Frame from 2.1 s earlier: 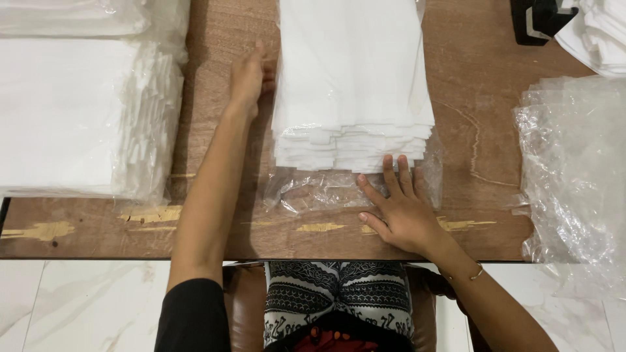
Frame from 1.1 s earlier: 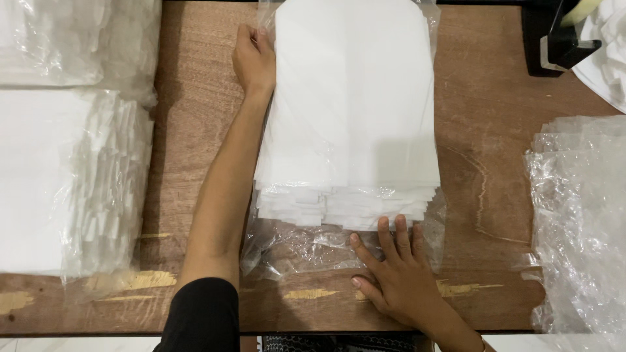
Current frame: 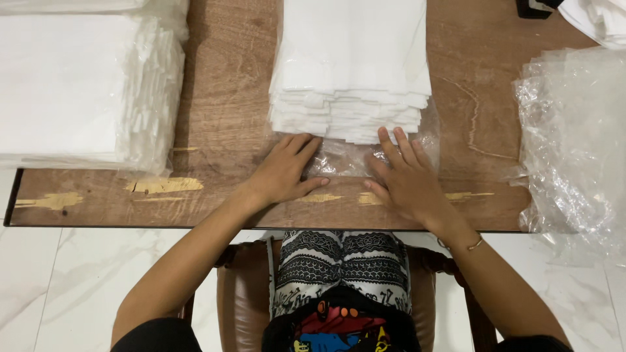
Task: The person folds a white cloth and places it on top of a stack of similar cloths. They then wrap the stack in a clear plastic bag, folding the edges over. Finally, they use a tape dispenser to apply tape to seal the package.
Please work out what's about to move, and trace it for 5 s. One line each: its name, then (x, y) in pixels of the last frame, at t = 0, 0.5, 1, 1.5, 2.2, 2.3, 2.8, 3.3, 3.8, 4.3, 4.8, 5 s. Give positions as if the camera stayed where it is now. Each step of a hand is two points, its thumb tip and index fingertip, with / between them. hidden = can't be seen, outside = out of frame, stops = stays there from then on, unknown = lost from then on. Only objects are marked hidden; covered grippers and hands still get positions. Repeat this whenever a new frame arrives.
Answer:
left hand: (327, 185)/(320, 142) (332, 158)/(323, 142) (330, 146)/(328, 146) (342, 162)/(335, 162) (343, 164)/(338, 161) (341, 166)/(338, 161) (343, 166)/(342, 159) (340, 167)/(339, 161) (336, 158)/(337, 152) (335, 154)/(338, 146) (311, 152)/(315, 145) (307, 156)/(312, 150)
right hand: (364, 184)/(366, 157) (363, 182)/(370, 154) (337, 193)/(339, 168) (323, 148)/(309, 117) (343, 155)/(347, 146) (355, 156)/(360, 151) (358, 166)/(360, 163) (333, 170)/(343, 155) (366, 180)/(366, 167) (375, 153)/(371, 147) (374, 158)/(368, 151) (375, 160)/(370, 155)

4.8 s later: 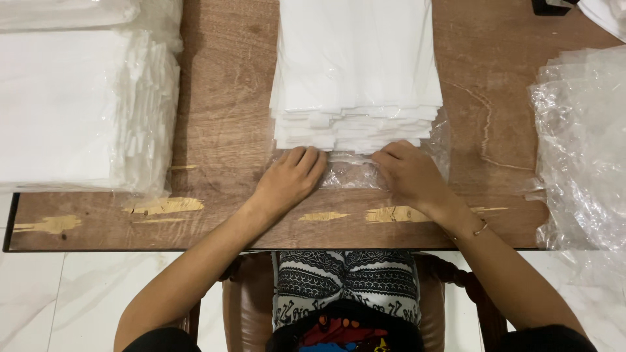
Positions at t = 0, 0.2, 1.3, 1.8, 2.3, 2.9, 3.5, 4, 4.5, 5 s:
stack of white cloths in a clear plastic bag: (356, 61) (356, 60) (355, 64) (355, 66) (356, 63) (356, 51) (356, 54) (356, 53) (352, 51) (352, 48)
left hand: (316, 165)/(321, 157) (312, 168)/(317, 162) (318, 199)/(312, 161) (312, 201)/(303, 162) (303, 191)/(297, 170) (289, 154)/(291, 152) (291, 141)/(289, 145) (298, 128)/(294, 125) (299, 111)/(293, 118) (297, 115)/(297, 114)
right hand: (382, 168)/(375, 161) (383, 171)/(378, 165) (391, 193)/(398, 164) (400, 193)/(397, 165) (415, 166)/(413, 163) (418, 155)/(415, 148) (420, 139)/(421, 135) (421, 120)/(416, 117) (419, 102)/(418, 107) (355, 133)/(376, 110)

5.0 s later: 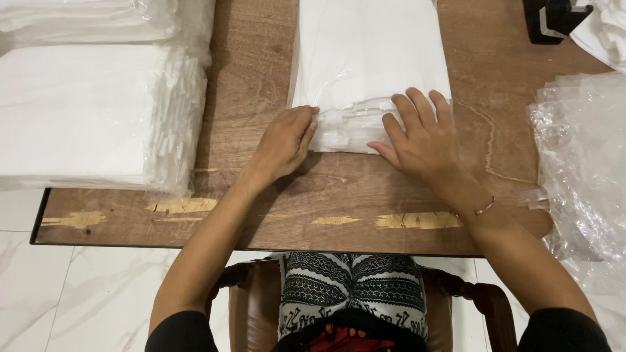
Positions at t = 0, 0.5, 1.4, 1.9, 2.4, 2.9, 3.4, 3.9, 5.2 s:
left hand: (317, 123)/(316, 123) (345, 140)/(333, 116) (367, 112)/(361, 115) (370, 112)/(359, 115) (374, 105)/(359, 107) (371, 98)/(359, 101) (378, 114)/(365, 105) (376, 111)/(366, 106) (393, 116)/(397, 98)
right hand: (370, 140)/(389, 121) (374, 130)/(387, 120) (376, 114)/(388, 112) (386, 110)/(399, 113) (388, 106)/(400, 108) stops

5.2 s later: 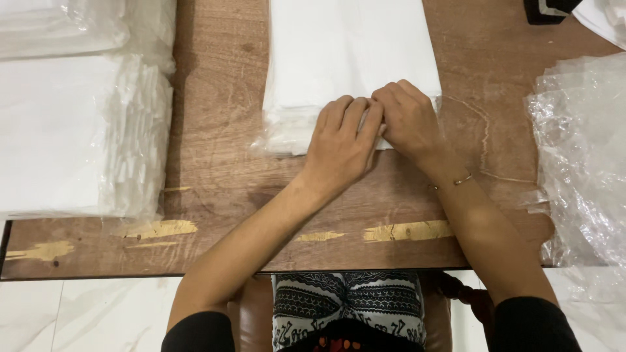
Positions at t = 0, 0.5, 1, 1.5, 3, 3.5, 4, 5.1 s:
left hand: (371, 121)/(374, 101) (385, 114)/(368, 107) (382, 106)/(366, 110) (383, 107)/(365, 111) (382, 112)/(370, 118) (378, 112)/(362, 114) (389, 115)/(389, 106) (401, 98)/(386, 101)
right hand: (368, 103)/(378, 105) (388, 104)/(397, 108) (388, 113)/(410, 113) (399, 116)/(418, 116) (392, 104)/(409, 109) (397, 95)/(408, 108) (402, 96)/(409, 107) (483, 46)/(490, 50)

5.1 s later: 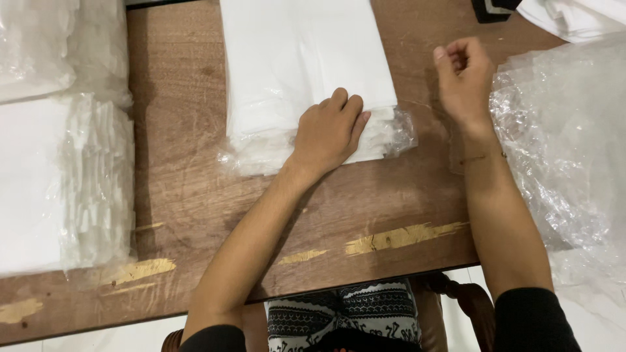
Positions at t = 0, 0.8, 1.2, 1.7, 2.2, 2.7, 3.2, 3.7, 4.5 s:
stack of white cloths in a clear plastic bag: (307, 73) (306, 53) (303, 60) (299, 65) (301, 63) (303, 66) (303, 66) (302, 67) (302, 72)
black tape dispenser: (494, 9) outside outside (425, 24) stops
strip of clear tape: hidden hidden hidden hidden hidden (453, 22) (452, 23) (452, 31) (443, 41)
right hand: (439, 50)/(445, 53) outside (438, 35)/(469, 22) (441, 23)/(436, 36) (447, 22)/(447, 33) (461, 27)/(457, 33) (458, 35)/(454, 39) (460, 56)/(468, 62) (450, 51)/(447, 59)

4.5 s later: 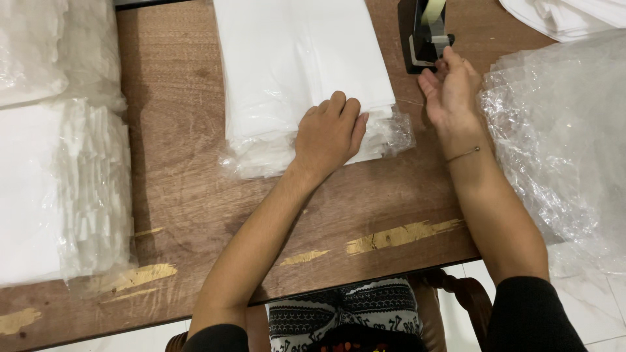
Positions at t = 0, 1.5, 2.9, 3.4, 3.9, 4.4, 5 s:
strip of clear tape: (440, 41) (439, 46) (426, 70) (429, 80) (388, 59) (375, 73) (376, 57)
left hand: (364, 114)/(350, 116) (364, 114)/(350, 116) (364, 113)/(352, 114) (365, 111)/(358, 113) (363, 107)/(360, 102) (361, 121)/(351, 107) (334, 112)/(331, 112)
right hand: (446, 50)/(444, 58) (442, 51)/(440, 65) (423, 65)/(426, 79) (415, 102)/(417, 86) (379, 129)/(379, 79) (377, 107)/(378, 76) (377, 103)/(378, 70)

